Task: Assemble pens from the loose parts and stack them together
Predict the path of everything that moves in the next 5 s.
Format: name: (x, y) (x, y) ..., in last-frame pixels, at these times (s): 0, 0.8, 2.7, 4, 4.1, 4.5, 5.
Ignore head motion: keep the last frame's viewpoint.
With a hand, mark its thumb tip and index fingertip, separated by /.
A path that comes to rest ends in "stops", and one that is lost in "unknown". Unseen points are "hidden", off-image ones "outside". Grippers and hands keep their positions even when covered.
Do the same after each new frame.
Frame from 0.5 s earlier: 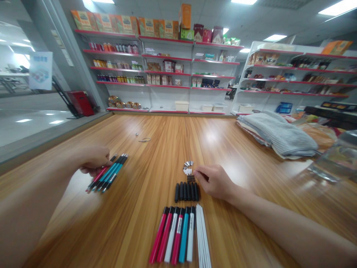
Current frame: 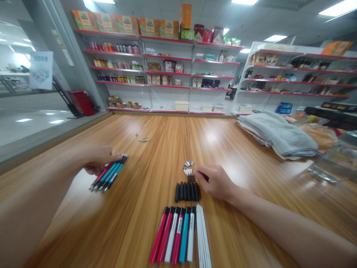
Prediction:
red pen barrel: (160, 235) (160, 235) (160, 235) (179, 177) (181, 181) (182, 175) (176, 161)
right hand: (197, 174)/(201, 180) (197, 174)/(201, 180) (201, 167)/(205, 175) (195, 183)/(192, 169) (195, 189)/(187, 175) (197, 185)/(187, 177) (203, 170)/(198, 159)

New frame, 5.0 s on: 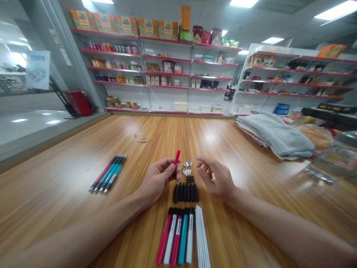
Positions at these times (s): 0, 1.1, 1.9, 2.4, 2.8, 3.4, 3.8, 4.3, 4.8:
red pen barrel: (175, 162) (170, 165) (172, 164) (172, 165) (172, 165) (172, 166) (175, 170) (185, 178) hidden
small dark spring: hidden hidden (194, 179) (193, 171) (191, 170) (194, 172) (193, 168) (199, 172) (205, 178)
left hand: (177, 166)/(181, 164) (177, 168)/(178, 163) (175, 164)/(182, 165) (177, 166)/(183, 166) (177, 166)/(183, 166) (178, 168)/(183, 166) (180, 171)/(184, 170) (186, 185)/(188, 185) (182, 181)/(184, 182)
right hand: (202, 171)/(198, 159) (197, 182)/(201, 184) (196, 180)/(195, 179) (197, 173)/(193, 171) (197, 172)/(191, 170) (198, 170)/(197, 172) (197, 170)/(195, 170) (194, 183)/(188, 180) (206, 229)/(227, 230)

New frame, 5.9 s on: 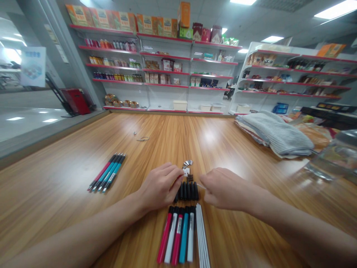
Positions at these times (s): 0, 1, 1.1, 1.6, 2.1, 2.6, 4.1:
white ink refill: (202, 188) (194, 174) (192, 174) (186, 174) (190, 178) (188, 176) (189, 174)
right hand: (210, 190)/(211, 190) (199, 178)/(197, 178) (198, 178)/(194, 178) (193, 180)/(189, 178) (198, 182)/(188, 166) (197, 182)/(186, 165) (197, 173)/(196, 174)

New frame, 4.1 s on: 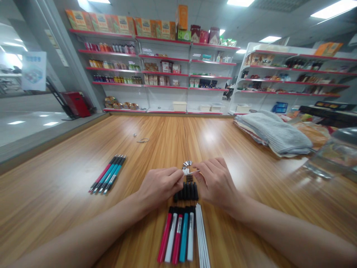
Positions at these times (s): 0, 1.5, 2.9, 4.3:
small dark spring: hidden hidden (197, 179) (195, 172)
right hand: (196, 173)/(195, 174) (193, 175)/(193, 175) (202, 179)/(201, 179) (202, 170)/(201, 172)

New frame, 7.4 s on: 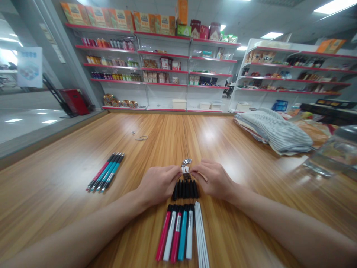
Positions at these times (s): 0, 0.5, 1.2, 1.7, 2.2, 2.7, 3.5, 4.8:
black pen grip section: (196, 189) (196, 189) (202, 190) (198, 170) (195, 168) (194, 170) (199, 168) (191, 172)
left hand: (181, 175)/(179, 178) (182, 176)/(185, 175) (180, 175)/(181, 174) (180, 175)/(182, 174) (181, 176)/(184, 174) (182, 176)/(186, 174) (180, 172)/(183, 171) (183, 176)/(183, 172)
right hand: (195, 174)/(191, 174) (195, 178)/(193, 168) (207, 191)/(204, 187) (199, 174)/(203, 170) (198, 173)/(200, 170) (197, 175)/(194, 166) (199, 171)/(192, 167) (191, 176)/(188, 171)

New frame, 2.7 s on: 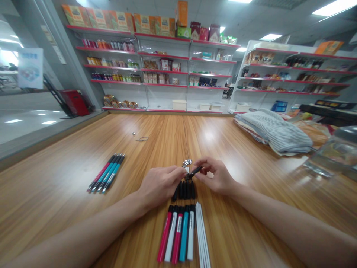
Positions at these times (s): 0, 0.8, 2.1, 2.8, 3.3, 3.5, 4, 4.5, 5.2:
black pen grip section: (195, 171) (200, 169) (192, 173) (191, 174) (189, 176) (191, 176) (188, 175) (182, 168) (178, 164)
left hand: (183, 177)/(187, 175) (181, 173)/(183, 171) (184, 177)/(184, 173) (185, 179)/(185, 175) (185, 179)/(184, 176) (185, 178)/(183, 178) (184, 177)/(183, 175) (181, 170)/(179, 169) (176, 165)/(174, 171)
right hand: (197, 175)/(195, 167) (200, 172)/(193, 168) (192, 177)/(189, 172) (194, 178)/(190, 173) (194, 176)/(197, 180) (193, 181)/(190, 176) (193, 178)/(197, 183) (198, 171)/(193, 165) (199, 171)/(192, 158)

